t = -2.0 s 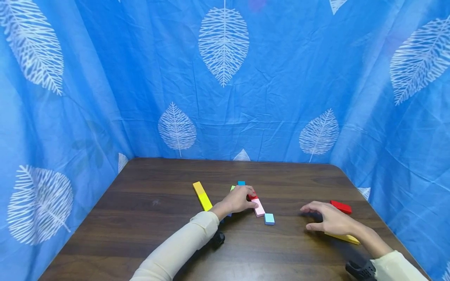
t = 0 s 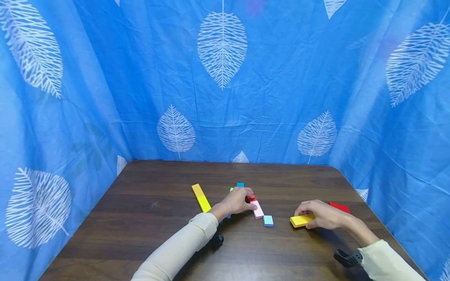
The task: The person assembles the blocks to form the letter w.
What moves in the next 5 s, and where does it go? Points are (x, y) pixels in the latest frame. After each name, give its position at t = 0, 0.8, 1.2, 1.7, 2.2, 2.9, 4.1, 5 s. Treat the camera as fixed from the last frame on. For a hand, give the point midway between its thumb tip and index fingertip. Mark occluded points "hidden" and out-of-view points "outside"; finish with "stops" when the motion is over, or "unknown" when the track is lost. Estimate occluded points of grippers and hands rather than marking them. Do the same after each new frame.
long yellow block: (304, 220) (287, 208) (279, 207) stops
right hand: (302, 225) (287, 212) (280, 209) (281, 200) (280, 204) (279, 204) (303, 195) (335, 209)

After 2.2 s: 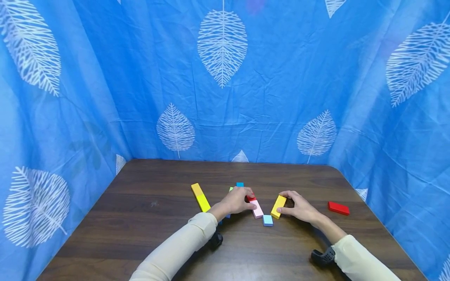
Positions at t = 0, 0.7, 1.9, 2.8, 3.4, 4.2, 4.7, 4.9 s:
red rectangular block: (338, 208) (338, 208) hidden (338, 209) (333, 206) (300, 195) (288, 193) (285, 192)
right hand: (279, 203) (279, 203) (303, 194) (334, 208) (329, 207) (297, 196) (285, 195) (283, 196)

